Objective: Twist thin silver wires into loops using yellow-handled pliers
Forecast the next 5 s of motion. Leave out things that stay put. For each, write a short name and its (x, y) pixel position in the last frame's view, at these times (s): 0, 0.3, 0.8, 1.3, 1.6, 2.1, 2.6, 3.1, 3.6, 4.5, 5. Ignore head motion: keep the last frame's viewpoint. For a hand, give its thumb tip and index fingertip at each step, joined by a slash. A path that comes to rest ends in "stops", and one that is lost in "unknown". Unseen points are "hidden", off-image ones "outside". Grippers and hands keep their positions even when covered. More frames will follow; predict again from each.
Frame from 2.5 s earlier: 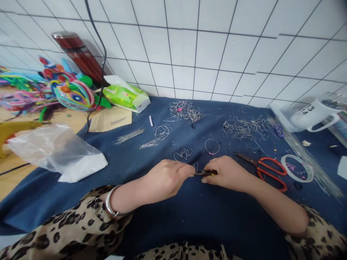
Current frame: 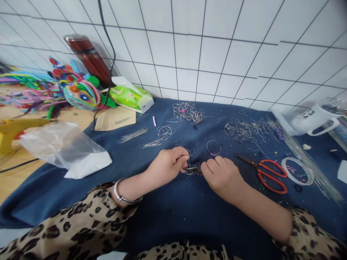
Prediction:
yellow-handled pliers: (198, 170) (201, 170) (204, 171) (207, 170) (206, 168) (211, 155) stops
thin silver wire piece: (188, 164) (190, 163) (194, 166) (195, 168) (192, 162) (191, 153) hidden hidden hidden hidden hidden
thin silver wire piece: hidden hidden hidden hidden hidden hidden hidden hidden (195, 172) (197, 166) (190, 157)
left hand: (187, 158)/(188, 162) (187, 161)/(189, 161) (184, 167)/(193, 164) (186, 170)/(195, 167) (186, 161)/(191, 159) (189, 155)/(194, 153) (188, 170)/(188, 172) (186, 171)/(190, 173) (188, 172)/(195, 173) (192, 167)/(198, 164) (188, 159)/(189, 158)
right hand: (208, 168)/(206, 170) (204, 171)/(207, 173) (200, 172)/(204, 173) (199, 176)/(205, 176) (203, 172)/(206, 170) (208, 158)/(211, 161) (207, 160)/(210, 161) (207, 161)/(209, 161) (207, 161)/(209, 160) (208, 160)/(210, 161) (216, 159)/(214, 154)

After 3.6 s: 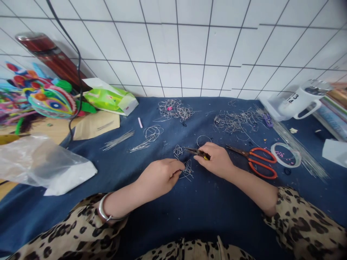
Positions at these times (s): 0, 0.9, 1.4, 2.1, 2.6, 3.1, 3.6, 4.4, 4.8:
yellow-handled pliers: (200, 153) (201, 153) (199, 153) (191, 164) (195, 162) (196, 162) (196, 160) (195, 162) (192, 162)
thin silver wire piece: (185, 170) (185, 164) (177, 155) (178, 163) (180, 161) (181, 166) (180, 163) (180, 163) (178, 161)
left hand: (177, 171)/(186, 171) (180, 166)/(187, 161) (175, 158)/(176, 157) (176, 161)/(176, 164) (179, 156)/(177, 161) (181, 161)/(180, 164) (179, 156)/(176, 160) (178, 156)/(177, 160) (175, 156)/(176, 160)
right hand: (197, 157)/(199, 156) (198, 156)/(200, 156) (205, 154)/(203, 149) (200, 160)/(197, 156) (202, 158)/(200, 155) (203, 157)/(201, 155) (203, 156)/(201, 154) (202, 159)/(200, 156) (200, 160)/(199, 160)

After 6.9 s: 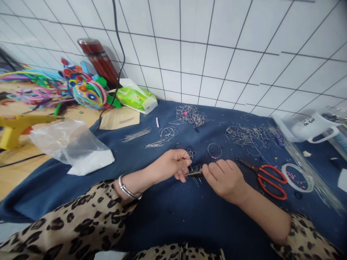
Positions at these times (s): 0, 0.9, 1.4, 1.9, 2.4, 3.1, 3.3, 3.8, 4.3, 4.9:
yellow-handled pliers: (199, 173) (199, 175) (197, 175) (198, 174) (202, 175) (202, 168) (210, 161) stops
thin silver wire piece: (189, 169) (190, 171) (188, 170) (189, 167) (193, 169) (188, 155) (192, 154) hidden hidden hidden
left hand: (193, 161)/(190, 165) (194, 164)/(190, 168) (192, 162)/(189, 166) (190, 161)/(189, 165) (191, 167)/(189, 168) (187, 154)/(187, 155) (189, 154)/(191, 154) (196, 171)/(195, 167) (197, 171)/(194, 172) (196, 178)/(195, 177)
right hand: (207, 172)/(205, 168) (208, 172)/(203, 169) (206, 172)/(205, 170) (204, 175)/(207, 178) (200, 179)/(206, 179) (207, 169)/(208, 168) (209, 163)/(209, 163) stops

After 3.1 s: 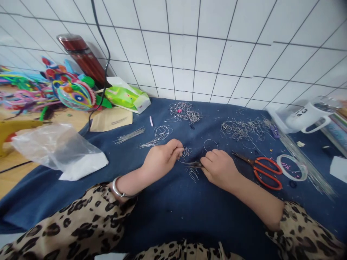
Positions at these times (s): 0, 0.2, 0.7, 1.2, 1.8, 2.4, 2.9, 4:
yellow-handled pliers: (198, 165) (205, 157) (206, 156) (205, 156) (205, 158) (206, 157) (207, 159) (201, 167)
thin silver wire piece: hidden hidden hidden hidden hidden (194, 173) (190, 166) (188, 165)
left hand: (181, 151)/(182, 152) (184, 151)/(186, 151) (192, 167)/(191, 164) (193, 168)/(191, 169) (192, 174)/(192, 174) (191, 172)/(192, 176) (188, 163)/(189, 164) (189, 158)/(186, 162)
right hand: (203, 165)/(205, 164) (205, 159)/(205, 159) (204, 158)/(206, 159) (204, 159)/(205, 159) (203, 160)/(205, 159) (206, 159)/(206, 158) (212, 159)/(209, 156) (207, 163)/(206, 158)

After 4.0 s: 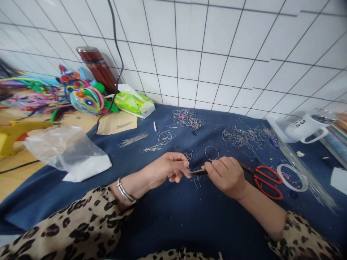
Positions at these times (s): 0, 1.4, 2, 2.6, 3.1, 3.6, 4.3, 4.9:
yellow-handled pliers: (202, 173) (201, 176) (199, 174) (204, 179) (204, 179) (202, 172) (198, 176) (197, 177)
left hand: (191, 163)/(188, 167) (190, 168)/(187, 172) (189, 165)/(187, 169) (188, 172)/(189, 178) (189, 169)/(189, 176) (187, 166)/(186, 172) (189, 165)/(185, 170) (191, 167)/(187, 173)
right hand: (208, 169)/(207, 165) (208, 172)/(207, 169) (205, 176)/(208, 177) (202, 188)/(210, 189) (202, 188)/(208, 188) (202, 177)/(207, 177) (205, 174)/(204, 170) (204, 175)/(203, 171)

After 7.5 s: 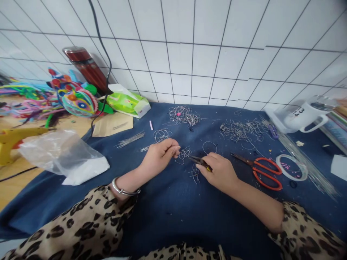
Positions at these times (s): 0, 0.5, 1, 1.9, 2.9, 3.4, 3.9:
thin silver wire piece: hidden hidden hidden hidden (195, 173) (194, 171) (184, 165)
left hand: (179, 148)/(180, 152) (192, 167)/(194, 167) (196, 174)/(196, 171) (194, 174)/(196, 174) (186, 171)/(192, 174) (188, 167)/(196, 168) (179, 161)/(185, 161)
right hand: (200, 166)/(205, 168) (201, 161)/(208, 166) (202, 163)/(208, 166) (201, 164)/(207, 166) (200, 164)/(207, 168) (200, 165)/(206, 168) (207, 163)/(205, 159)

